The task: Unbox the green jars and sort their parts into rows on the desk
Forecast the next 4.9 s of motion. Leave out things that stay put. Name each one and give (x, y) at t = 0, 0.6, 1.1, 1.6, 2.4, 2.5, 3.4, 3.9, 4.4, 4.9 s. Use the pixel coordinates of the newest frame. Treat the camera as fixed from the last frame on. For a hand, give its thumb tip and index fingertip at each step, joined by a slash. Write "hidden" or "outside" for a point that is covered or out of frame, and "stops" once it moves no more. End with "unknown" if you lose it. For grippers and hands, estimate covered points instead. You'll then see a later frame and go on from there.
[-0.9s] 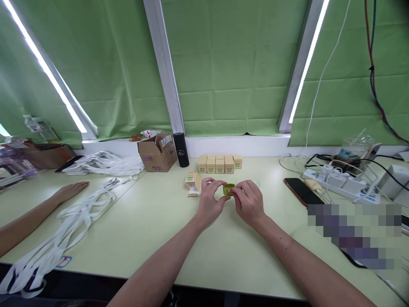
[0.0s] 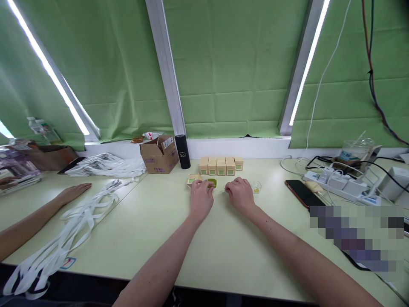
left hand: (210, 189)/(213, 186) (212, 192)/(213, 193) (211, 190)/(215, 190) (209, 177)/(212, 181) (218, 189)/(216, 194) (218, 190)/(216, 195) (213, 190)/(215, 194) (221, 204)/(224, 205) stops
right hand: (231, 190)/(228, 193) (232, 198)/(227, 200) (234, 205)/(229, 208) (234, 204)/(230, 207) (233, 204)/(230, 208) (233, 204)/(230, 208) (234, 201)/(229, 204) (244, 168)/(241, 164) (241, 164)/(240, 155) (241, 168)/(239, 161)

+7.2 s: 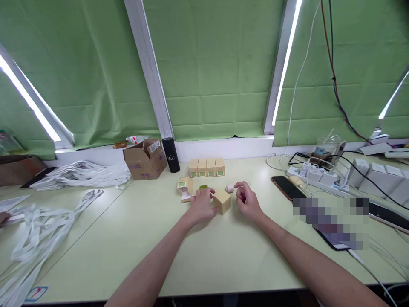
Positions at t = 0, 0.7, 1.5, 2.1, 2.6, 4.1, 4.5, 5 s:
small tan box with green label: (222, 201) (213, 185) (222, 193) (222, 195) (224, 195) (222, 194) stops
left hand: (217, 210)/(215, 196) (208, 193)/(214, 185) (218, 198)/(223, 187) (219, 200)/(228, 191) (218, 202)/(226, 191) (222, 202)/(223, 187) (220, 200)/(221, 182) (217, 199)/(226, 185)
right hand: (238, 199)/(236, 190) (236, 194)/(235, 188) (229, 198)/(229, 185) (230, 203)/(228, 185) (230, 200)/(229, 184) (247, 186)/(245, 177) (237, 195)/(228, 188) (229, 194)/(228, 193)

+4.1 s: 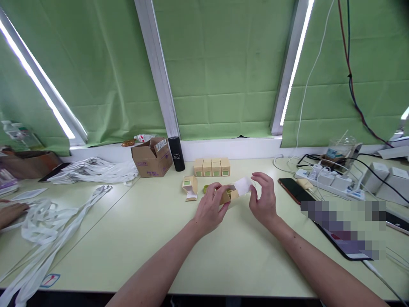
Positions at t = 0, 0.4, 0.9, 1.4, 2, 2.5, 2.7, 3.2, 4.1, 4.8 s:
small tan box with green label: (228, 194) (227, 192) (225, 193) (223, 192) (212, 180) (213, 180) (215, 181) (223, 187) (226, 184) (227, 186)
green square jar lid with white insert: hidden (228, 193) (231, 191) (233, 190) (234, 196) (227, 208) stops
clear square jar base: hidden hidden hidden hidden (229, 201) (228, 216) stops
left hand: (226, 202)/(228, 188) (225, 201)/(226, 182) (222, 200)/(231, 186) (220, 197)/(230, 184) (212, 187)/(204, 172) (204, 179)/(206, 176) (208, 181)/(211, 177) (215, 184)/(216, 177) (224, 198)/(219, 175) (225, 199)/(222, 176)
right hand: (254, 187)/(251, 178) (243, 196)/(233, 188) (234, 195)/(233, 194) (240, 188)/(241, 191) (239, 189)/(240, 193) (230, 203)/(230, 206) (229, 203)/(228, 200) (230, 199)/(226, 191) (232, 194)/(230, 185) (230, 196)/(230, 186)

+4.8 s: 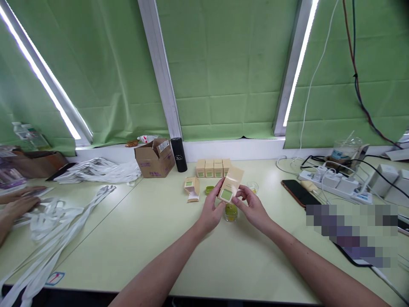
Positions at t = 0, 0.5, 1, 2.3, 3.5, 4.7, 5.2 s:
small tan box with green label: (229, 188) (232, 187) (234, 186) (232, 187) (174, 167) (179, 188) (179, 184)
left hand: (227, 201)/(224, 177) (230, 201)/(224, 180) (224, 195)/(228, 182) (225, 190)/(224, 191) (172, 172)/(169, 172) (179, 184)/(175, 188) (189, 188)/(188, 178)

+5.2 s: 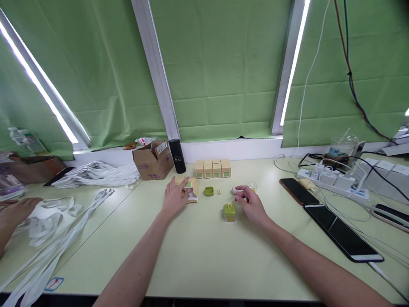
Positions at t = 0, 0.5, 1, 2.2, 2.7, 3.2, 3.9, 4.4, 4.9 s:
green square jar lid with white insert: (229, 210) (229, 210) (231, 209) (236, 186) (231, 189) (232, 195) (222, 188) (213, 186) (211, 187)
clear square jar base: (229, 218) (229, 218) (231, 217) (233, 192) (232, 193) (233, 199) (234, 195) (237, 194) (252, 178)
left hand: (188, 189)/(187, 179) (188, 189)/(188, 181) (228, 223)/(233, 201) (222, 193)/(225, 187) (230, 196)/(224, 188) (230, 203)/(228, 189) (214, 188)/(214, 190) (208, 183)/(207, 188) (207, 183)/(206, 189)
right hand: (237, 196)/(236, 191) (237, 196)/(236, 190) (239, 193)/(238, 189) (242, 189)/(232, 194) (233, 198)/(233, 185) (230, 205)/(231, 190) (231, 201)/(234, 189) (233, 200)/(237, 186) (254, 179)/(256, 171)

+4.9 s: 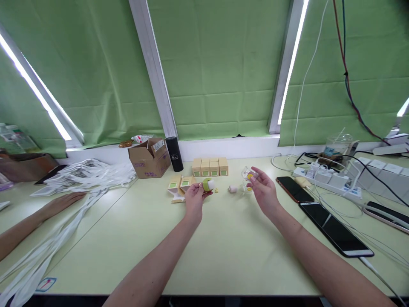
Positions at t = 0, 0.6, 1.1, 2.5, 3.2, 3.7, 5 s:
green square jar lid with white insert: (207, 185) (207, 185) (207, 186) (209, 185) (215, 190) (223, 189) (220, 189)
clear square jar base: (249, 177) (261, 182) (259, 185) hidden (258, 185) stops
left hand: (204, 181)/(203, 187) (204, 181)/(203, 187) (205, 182)/(204, 187) (205, 182)/(204, 187) (214, 188)/(212, 190) (222, 192)/(218, 185) (223, 195)/(218, 185)
right hand: (251, 177)/(253, 169) (261, 187)/(262, 180) (261, 190)/(259, 181) (240, 190)/(237, 186) (226, 197)/(226, 181) (222, 197)/(225, 185) (229, 188)/(230, 183)

